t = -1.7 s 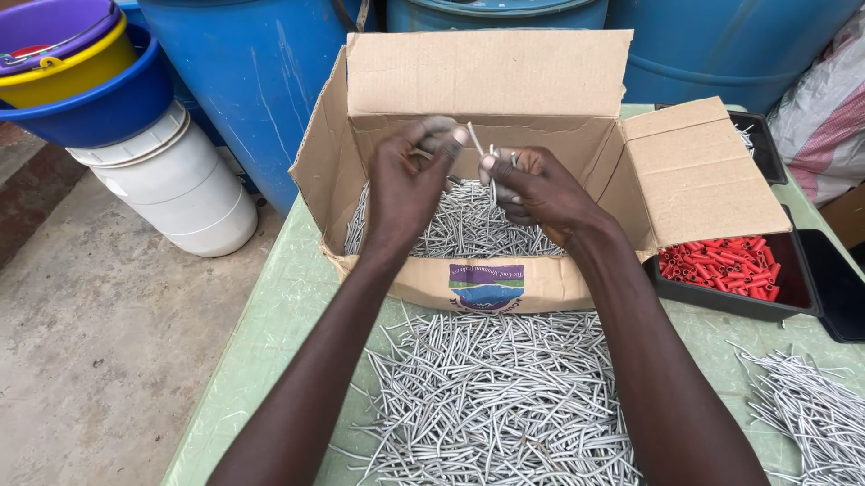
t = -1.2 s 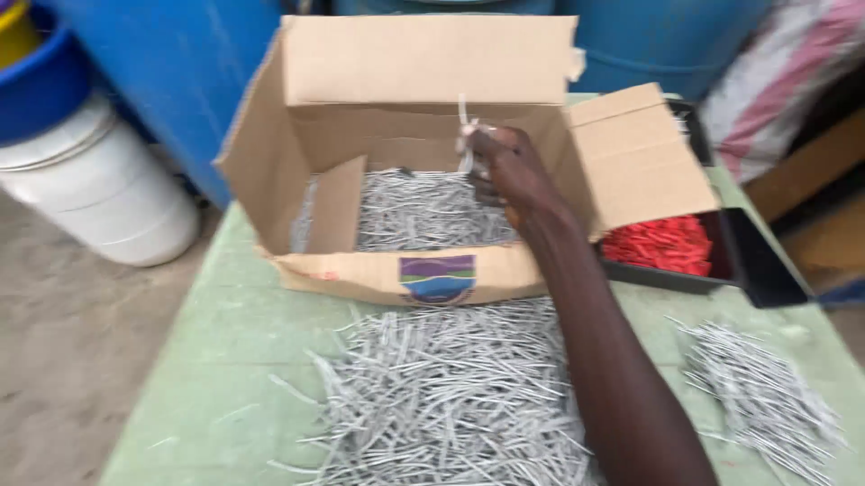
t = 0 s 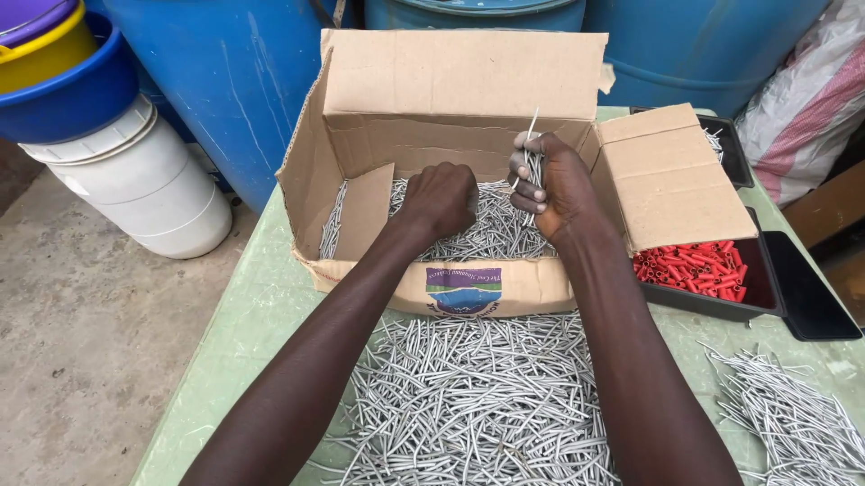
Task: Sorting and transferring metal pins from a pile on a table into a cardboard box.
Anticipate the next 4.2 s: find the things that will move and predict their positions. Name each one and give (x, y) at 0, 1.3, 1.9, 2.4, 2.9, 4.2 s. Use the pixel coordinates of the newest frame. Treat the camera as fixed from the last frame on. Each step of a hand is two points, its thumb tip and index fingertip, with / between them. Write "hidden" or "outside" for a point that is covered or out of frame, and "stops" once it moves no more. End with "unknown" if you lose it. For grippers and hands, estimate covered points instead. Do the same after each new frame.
bunch of grey metal pins: (532, 162) (533, 163) (495, 162) (534, 158) (549, 177) hidden
left hand: (463, 212)/(469, 200) (471, 189)/(475, 189) (466, 176)/(470, 166) (472, 191)/(480, 179) (474, 212)/(470, 210) (494, 173)/(507, 158)
right hand: (524, 141)/(515, 141) (522, 133)/(507, 147) (474, 169)/(472, 173) (527, 141)/(515, 145) (553, 133)/(545, 144) (531, 149)/(520, 154)

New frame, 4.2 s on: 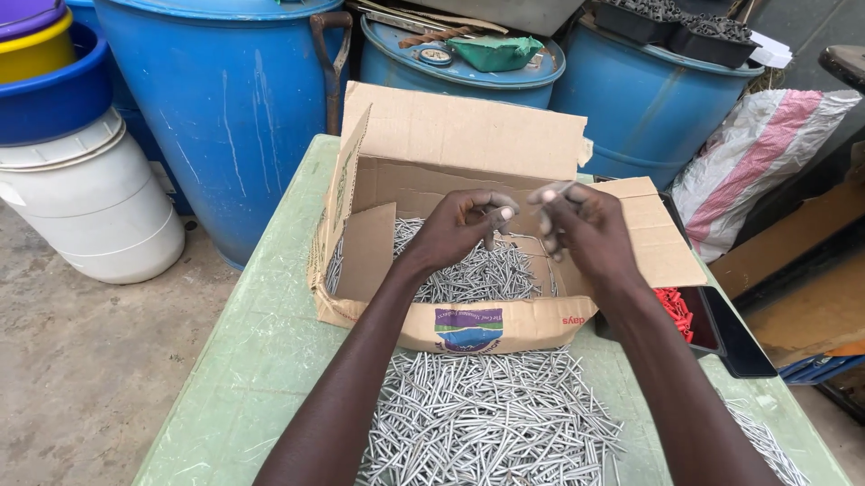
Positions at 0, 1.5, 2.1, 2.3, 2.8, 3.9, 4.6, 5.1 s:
bunch of grey metal pins: hidden hidden (488, 254) (489, 241) (500, 223) (487, 224) (532, 219) (515, 218)
left hand: (507, 220)/(516, 209) (454, 247)/(451, 250) (453, 232)/(454, 241) (466, 229)/(468, 235) (493, 238)/(496, 227) (493, 227)/(503, 237) (462, 266)/(468, 263) (469, 234)/(475, 227)
right hand: (543, 203)/(531, 206) (516, 257)/(509, 248) (481, 258)/(478, 263) (486, 234)/(486, 243) (501, 208)/(492, 213) (490, 209)/(481, 204) (519, 197)/(513, 210) (504, 212)/(492, 223)

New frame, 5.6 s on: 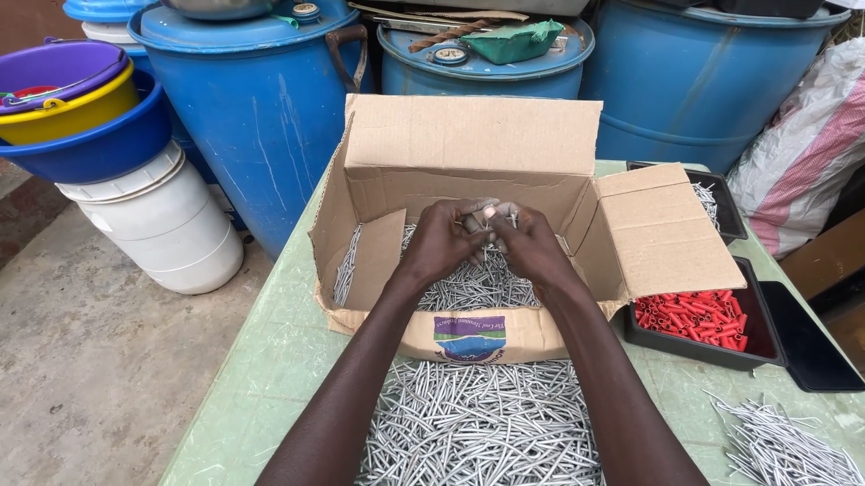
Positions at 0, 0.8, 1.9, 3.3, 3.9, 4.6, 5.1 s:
bunch of grey metal pins: (497, 223) (539, 224) (537, 214) (513, 217) (500, 226) hidden hidden
left hand: (492, 238)/(494, 203) (478, 278)/(484, 266) (463, 231)/(470, 223) (484, 219)/(487, 210) (484, 206)/(483, 197) (463, 202)/(465, 198) (463, 226)/(466, 221)
right hand: (488, 213)/(481, 224) (540, 188)/(529, 203) (532, 192)/(519, 201) (501, 205)/(488, 218) (492, 195)/(470, 211) (483, 405)/(500, 406) (496, 291)/(488, 275)

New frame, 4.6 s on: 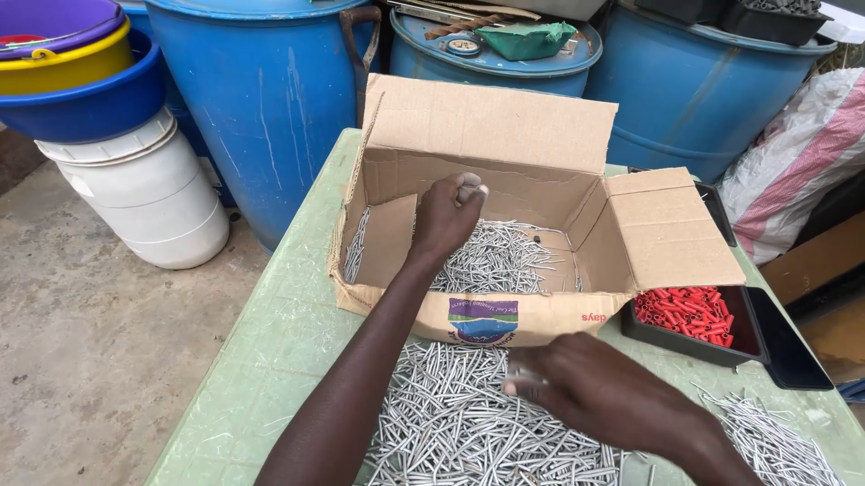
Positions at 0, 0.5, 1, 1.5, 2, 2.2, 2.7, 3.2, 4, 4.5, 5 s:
bunch of grey metal pins: hidden hidden (547, 242) (525, 208) (540, 201) (551, 201) (540, 205) (522, 222) (536, 231) (531, 233) (531, 237)
left hand: (482, 190)/(483, 187) (478, 215)/(480, 210) (483, 252)/(486, 243) (512, 214)/(518, 204) (503, 235)/(512, 226) (492, 248)/(500, 247) (510, 211)/(514, 204) (515, 207)/(515, 191) (497, 213)/(501, 212) (487, 204)/(485, 202) (431, 247)/(444, 250)
right hand: (505, 383)/(517, 386) (508, 279)/(500, 264) (541, 252)/(531, 248) (527, 208)/(522, 208) (538, 198)/(534, 199) (554, 199)/(544, 195) (534, 207)/(523, 204) (523, 211)/(507, 214) (534, 220)/(512, 222) (520, 213)/(519, 227) (524, 210)/(523, 225)

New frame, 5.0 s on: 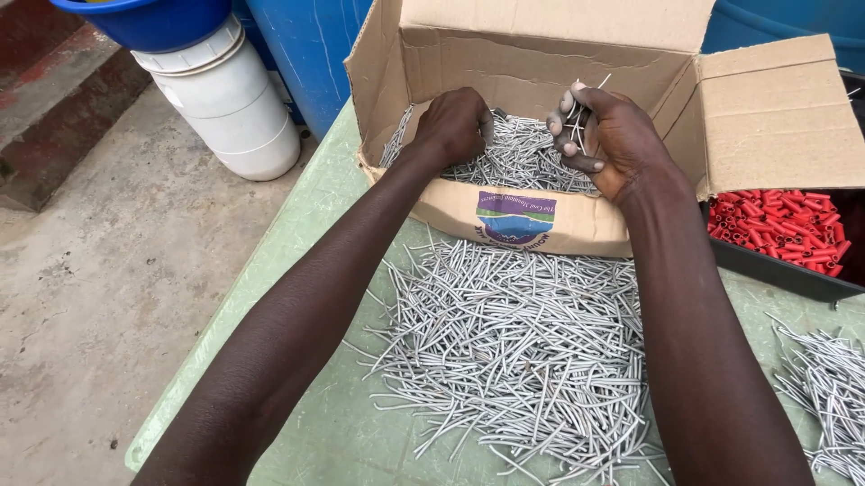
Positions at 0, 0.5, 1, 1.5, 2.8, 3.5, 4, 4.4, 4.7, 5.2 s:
bunch of grey metal pins: (578, 121) (577, 121) (570, 124) (595, 93) (590, 96) (602, 118) (559, 119) (552, 120) (564, 131) (569, 130)
left hand: (472, 143)/(484, 146) (476, 150)/(483, 144) (526, 112)/(524, 110) (541, 122)/(551, 111) (546, 78)/(547, 66) (491, 156)/(505, 148) (516, 131)/(530, 129) (523, 109)/(536, 104) (481, 157)/(472, 146) (467, 143)/(467, 138)
right hand: (574, 87)/(569, 105) (571, 88)/(564, 107) (561, 106)/(539, 109) (590, 77)/(570, 87) (581, 83)/(566, 87) (600, 80)/(591, 97) (549, 116)/(543, 122) (535, 113)/(537, 131) (563, 95)/(554, 117) (568, 95)/(555, 115)

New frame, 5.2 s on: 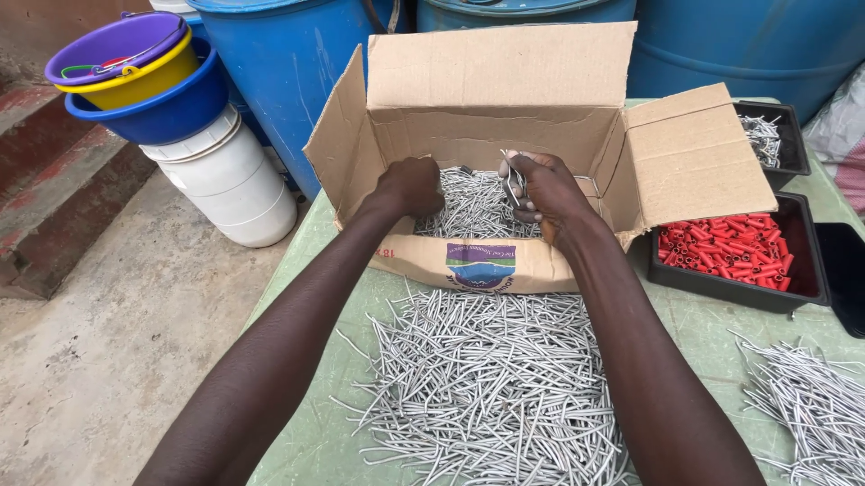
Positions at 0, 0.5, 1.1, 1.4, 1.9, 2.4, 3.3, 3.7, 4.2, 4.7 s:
bunch of grey metal pins: (514, 182) (509, 164) (528, 158) (549, 156) (518, 165) (535, 159) (540, 164) (515, 161) (531, 173) (529, 175)
left hand: (433, 199)/(434, 195) (462, 177)/(478, 173) (466, 192)/(477, 182) (467, 207)/(477, 196) (485, 179)/(495, 172) (475, 216)/(487, 211) (455, 168)/(464, 157) (488, 163)/(485, 138) (475, 216)/(467, 202) (451, 198)/(459, 195)
right hand: (507, 153)/(499, 171) (497, 150)/(496, 167) (513, 153)/(510, 172) (546, 140)/(536, 163) (503, 152)/(490, 159) (535, 134)/(517, 148) (538, 130)/(523, 152) (500, 136)/(491, 153) (525, 137)/(513, 156) (524, 141)/(515, 160)

